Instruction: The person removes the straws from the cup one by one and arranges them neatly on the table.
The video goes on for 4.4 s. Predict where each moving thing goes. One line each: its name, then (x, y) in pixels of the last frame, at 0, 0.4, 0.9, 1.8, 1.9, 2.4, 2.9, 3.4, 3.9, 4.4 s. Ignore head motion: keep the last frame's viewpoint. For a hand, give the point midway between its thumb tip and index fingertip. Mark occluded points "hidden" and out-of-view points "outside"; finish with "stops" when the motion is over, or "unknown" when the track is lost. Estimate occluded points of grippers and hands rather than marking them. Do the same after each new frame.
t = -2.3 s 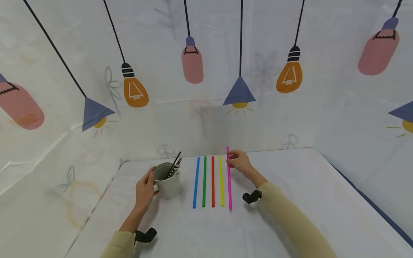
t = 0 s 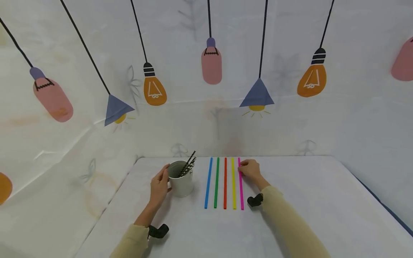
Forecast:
black patterned straw: hidden hidden hidden hidden hidden hidden (184, 171) (185, 172) (194, 172) (222, 169)
right hand: (241, 168) (240, 168) (241, 166) (201, 161) (199, 162) (189, 167) (182, 173) (182, 174) (194, 174) (224, 161)

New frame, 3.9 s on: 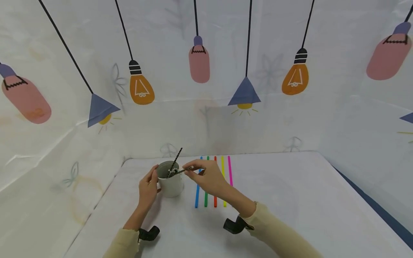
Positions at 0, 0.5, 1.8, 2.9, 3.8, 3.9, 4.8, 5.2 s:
black patterned straw: (183, 171) (211, 165) (245, 162) (241, 167) (240, 168) stops
right hand: (183, 173) (213, 159) (241, 159) (238, 164) (237, 165) (237, 165) (237, 165) (232, 161)

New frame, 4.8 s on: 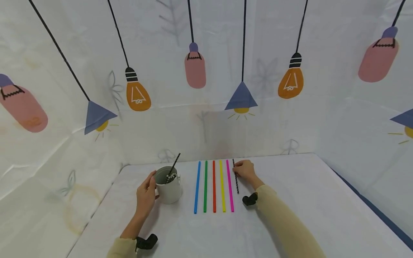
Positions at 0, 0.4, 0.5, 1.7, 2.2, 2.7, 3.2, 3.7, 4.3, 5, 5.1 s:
black patterned straw: hidden hidden hidden (174, 177) (176, 178) (183, 178) (198, 178) (223, 179) (234, 178) (245, 171) (245, 170)
right hand: (235, 169) (230, 165) (227, 165) (170, 182) (171, 182) (181, 183) (202, 174) (227, 158) (236, 160) (243, 155) (243, 155)

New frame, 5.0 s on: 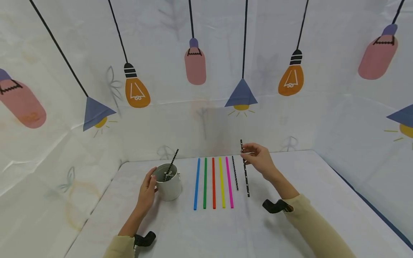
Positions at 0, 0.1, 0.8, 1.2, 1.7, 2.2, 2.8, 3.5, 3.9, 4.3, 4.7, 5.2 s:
right hand: (243, 153) (243, 152) (241, 153) (240, 156) (240, 161) (239, 162) (239, 163) (239, 164) (240, 163) (238, 161) (224, 153) (188, 162)

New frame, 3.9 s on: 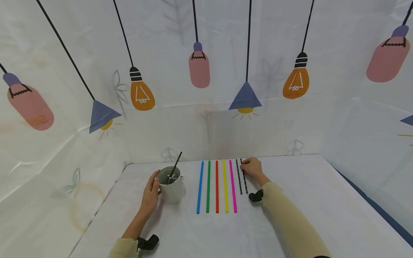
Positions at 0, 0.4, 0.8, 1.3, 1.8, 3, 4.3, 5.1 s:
black patterned straw: hidden hidden hidden hidden (176, 178) (193, 164) (248, 175) (252, 175)
right hand: (243, 166) (242, 164) (227, 156) (191, 165) (173, 183) (198, 155) (246, 162) (251, 164)

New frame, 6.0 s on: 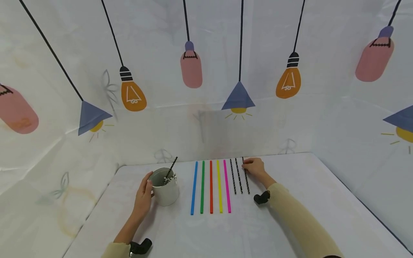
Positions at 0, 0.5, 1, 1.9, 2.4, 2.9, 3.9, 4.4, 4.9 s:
black patterned straw: hidden hidden hidden hidden hidden hidden (168, 174) (189, 160) (232, 165)
right hand: (245, 166) (244, 166) (244, 167) (243, 166) (238, 159) (195, 165) (167, 174) (197, 149) (234, 147)

